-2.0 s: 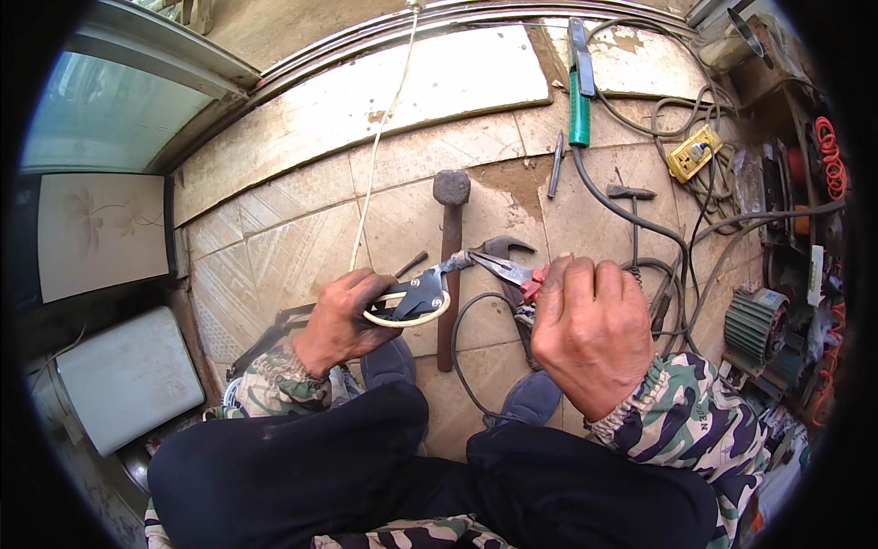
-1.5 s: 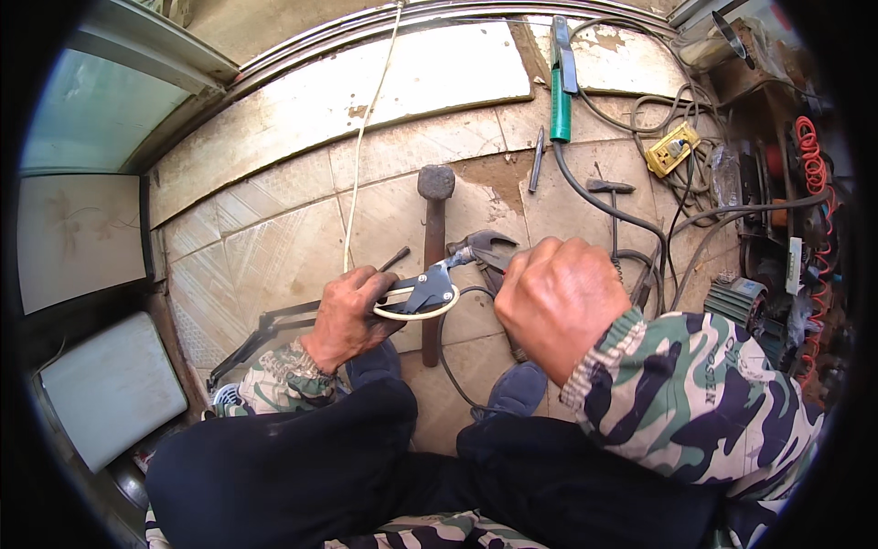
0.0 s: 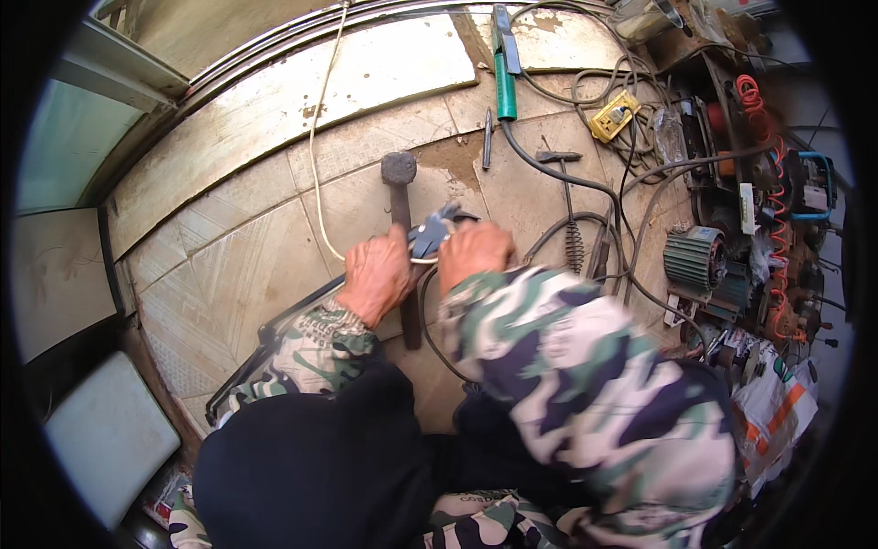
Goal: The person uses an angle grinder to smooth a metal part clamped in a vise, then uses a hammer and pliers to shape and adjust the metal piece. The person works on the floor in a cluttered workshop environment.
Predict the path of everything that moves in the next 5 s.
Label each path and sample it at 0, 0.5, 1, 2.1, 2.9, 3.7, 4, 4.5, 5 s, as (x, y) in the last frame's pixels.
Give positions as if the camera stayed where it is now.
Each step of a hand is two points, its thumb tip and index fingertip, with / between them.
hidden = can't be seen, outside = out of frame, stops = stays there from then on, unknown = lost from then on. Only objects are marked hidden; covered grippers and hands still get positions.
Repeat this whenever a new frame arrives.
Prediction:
dark metal pulley part with white cord: (431, 235) (415, 242) (392, 252) (413, 263) (412, 259) (419, 259) (424, 257) (420, 255) (413, 268)
red-handled needle-nose pliers: (495, 216) (543, 211) (518, 212) (521, 233) (523, 205) (520, 212) (519, 210) (510, 206) (517, 215)
left hand: (409, 248)/(374, 243) (414, 277)/(370, 268) (399, 286)/(365, 272) (420, 287)/(382, 277) (413, 286)/(378, 277) (429, 286)/(386, 275) (428, 286)/(388, 272) (427, 281)/(384, 271) (420, 305)/(382, 285)
right hand: (452, 244)/(463, 235) (558, 215)/(564, 209) (526, 239)/(534, 246) (531, 246)/(524, 266) (562, 212)/(562, 179) (552, 217)/(560, 192) (540, 211)/(558, 207) (535, 204)/(551, 195) (535, 211)/(550, 203)

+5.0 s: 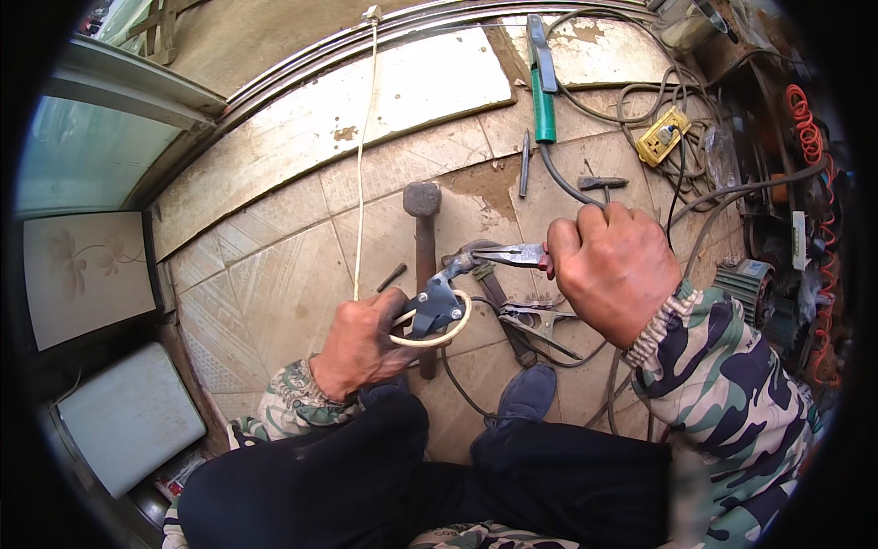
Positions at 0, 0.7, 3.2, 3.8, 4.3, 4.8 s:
dark metal pulley part with white cord: (436, 302) (391, 308) (404, 305) (397, 344) (379, 321) (379, 309)
red-handled needle-nose pliers: (543, 257) (568, 222) (500, 249) (521, 261) (515, 262) (507, 252)
left hand: (440, 341)/(403, 317) (400, 361)/(382, 321) (405, 330)/(383, 309) (400, 379)/(369, 350) (386, 356)/(357, 332) (383, 341)/(355, 324)
right hand: (564, 253)/(581, 244) (577, 240)/(584, 223) (525, 233)/(552, 222) (529, 254)/(541, 238) (494, 302)/(512, 292) (546, 248)/(539, 211)

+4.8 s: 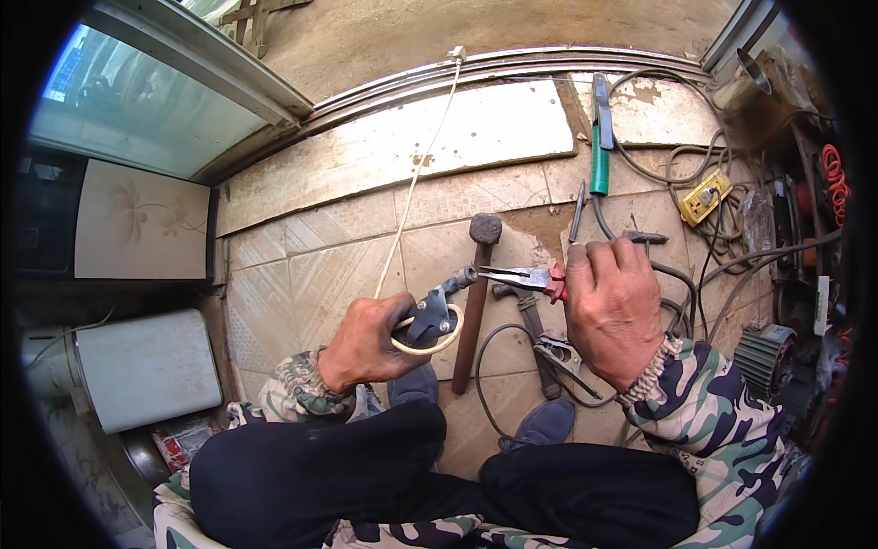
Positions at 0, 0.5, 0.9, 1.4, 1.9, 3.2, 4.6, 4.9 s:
dark metal pulley part with white cord: (431, 316) (453, 311) (472, 305) (475, 304) (456, 337) (438, 320) (437, 339) (409, 348)
red-handled needle-nose pliers: (550, 281) (549, 283) (543, 288) (539, 277) (577, 264) (542, 288) (540, 293) (524, 293)
left hand: (428, 344)/(407, 325) (448, 337)/(427, 320) (460, 330)/(444, 309) (461, 327)/(448, 307) (445, 360)/(428, 338) (436, 346)/(419, 325) (430, 354)/(418, 337) (415, 357)/(399, 344)
right hand: (583, 282)/(581, 250) (576, 282)/(593, 253) (568, 296)/(585, 285) (571, 280)/(581, 276) (589, 265)/(599, 259) (564, 296)/(572, 278) (554, 284)/(571, 278) (539, 289)/(547, 279)

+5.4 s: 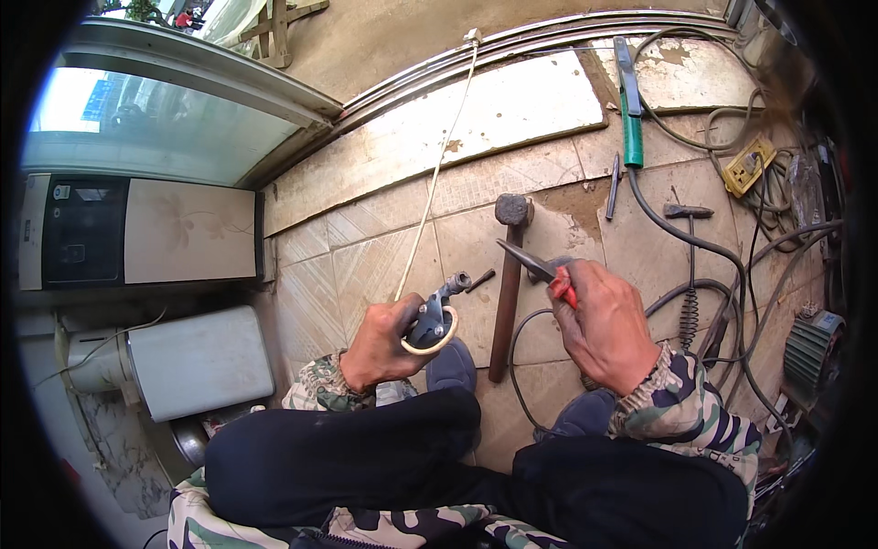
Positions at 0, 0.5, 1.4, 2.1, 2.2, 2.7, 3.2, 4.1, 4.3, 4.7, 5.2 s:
dark metal pulley part with white cord: (429, 320) (436, 317) (490, 306) (522, 303) (514, 302) (515, 307) (514, 315) (494, 323) (495, 324) (500, 326) (512, 327)
red-handled needle-nose pliers: (557, 279) (550, 293) (567, 292) (568, 282) (557, 278) (559, 276) (590, 264) (564, 315) (566, 309) (562, 308) (571, 313)
left hand: (436, 334)/(424, 321) (443, 331)/(429, 320) (488, 328)/(470, 309) (520, 326)/(499, 305) (513, 323)/(492, 304) (508, 326)/(492, 307) (506, 335)/(491, 314) (494, 338)/(484, 316) (494, 339)/(483, 318) (495, 340)/(483, 319) (499, 348)/(491, 321)
right hand: (559, 301)/(567, 284) (560, 292)/(575, 266) (590, 297)/(605, 270) (596, 299)/(605, 290) (586, 291)/(598, 285) (587, 281)/(597, 276) (600, 262)/(609, 254) (561, 330)/(566, 343) (562, 322)/(569, 336) (552, 317)/(563, 336) (562, 320)/(564, 338)

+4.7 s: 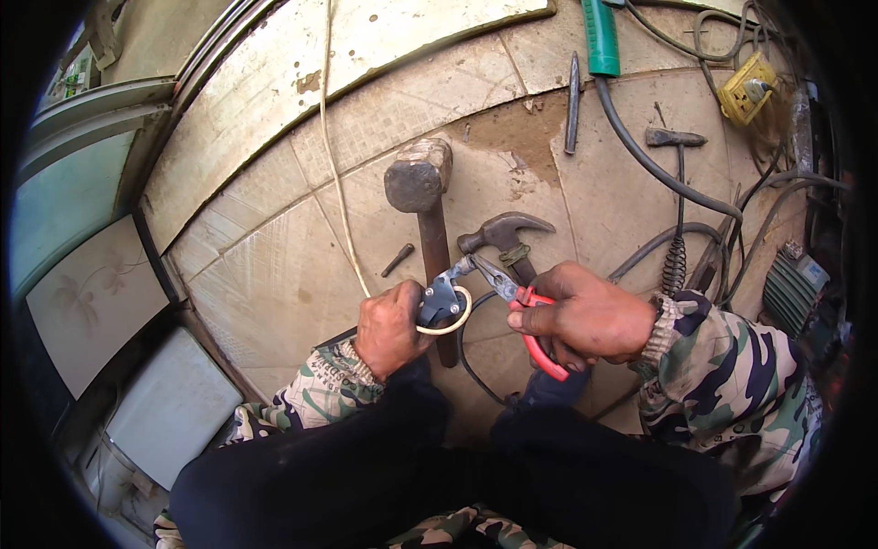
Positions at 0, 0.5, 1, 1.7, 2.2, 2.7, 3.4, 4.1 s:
dark metal pulley part with white cord: (440, 302) (455, 300) (454, 302) (463, 315) (462, 312) (454, 309) (459, 313) (384, 308)
red-handled needle-nose pliers: (520, 298) (512, 311) (518, 305) (490, 289) (493, 269) (520, 282) (468, 251) (607, 324)
left hand: (439, 319)/(418, 300) (446, 325)/(428, 301) (443, 325)/(428, 300) (444, 339)/(430, 310) (451, 334)/(432, 309) (443, 331)/(430, 306) (452, 332)/(435, 307) (406, 324)/(381, 315)
right hand: (509, 318)/(527, 335) (523, 319)/(528, 333) (522, 320)/(556, 346) (498, 330)/(528, 347) (520, 312)/(540, 342) (518, 319)/(552, 350) (489, 298)/(507, 306) (587, 259)/(579, 235)

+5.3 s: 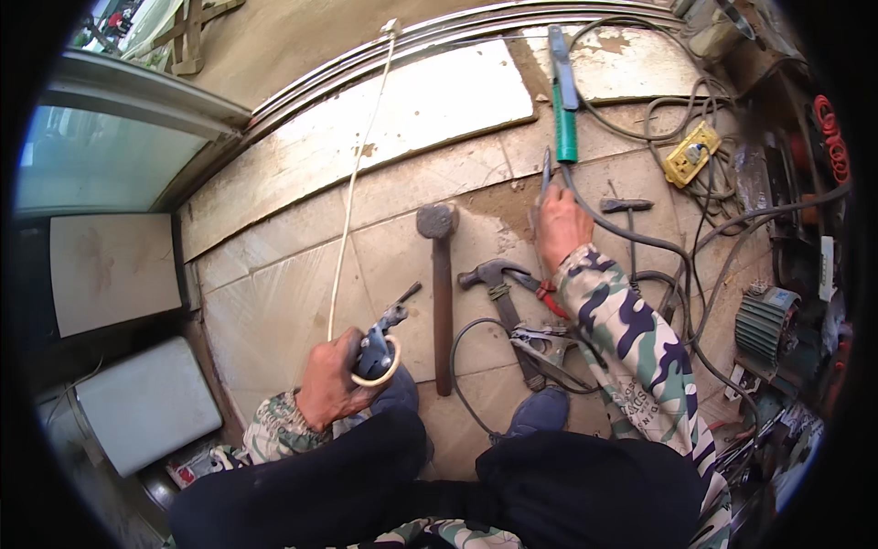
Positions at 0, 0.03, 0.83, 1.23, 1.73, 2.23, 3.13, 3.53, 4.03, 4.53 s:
dark metal pulley part with white cord: (375, 350) (377, 348) (399, 350) (397, 349) (424, 331) (422, 323) (417, 327) (422, 320) (422, 326) (418, 327)
steel punch: (545, 178) (544, 172) (482, 279) (468, 282) (481, 275) (479, 268) (481, 265) (483, 260) (462, 253) (470, 257)
claw hammer: (512, 321) (512, 321) (512, 321) (512, 321) (512, 321) (512, 321) (512, 321) (514, 320) (539, 288) (638, 301)
metal welding ground clamp: (545, 344) (545, 344) (545, 344) (545, 344) (545, 344) (545, 344) (545, 351) (546, 354) (563, 346) (563, 346)
left hand: (389, 363)/(370, 350) (388, 363)/(369, 350) (407, 368)/(381, 352) (405, 367)/(381, 352) (420, 356)/(403, 335) (423, 352)/(406, 321) (479, 271)/(470, 263) (478, 269)/(470, 259) (461, 263)/(457, 253) (466, 268)/(463, 258)
right hand: (544, 206)/(552, 198) (543, 207)/(552, 201) (523, 251)/(505, 251) (505, 257)/(489, 259) (503, 247)/(494, 256) (493, 247)/(491, 261) (498, 314)/(522, 305) (504, 324)/(525, 312) (533, 287)/(536, 281) (627, 267)/(630, 263)

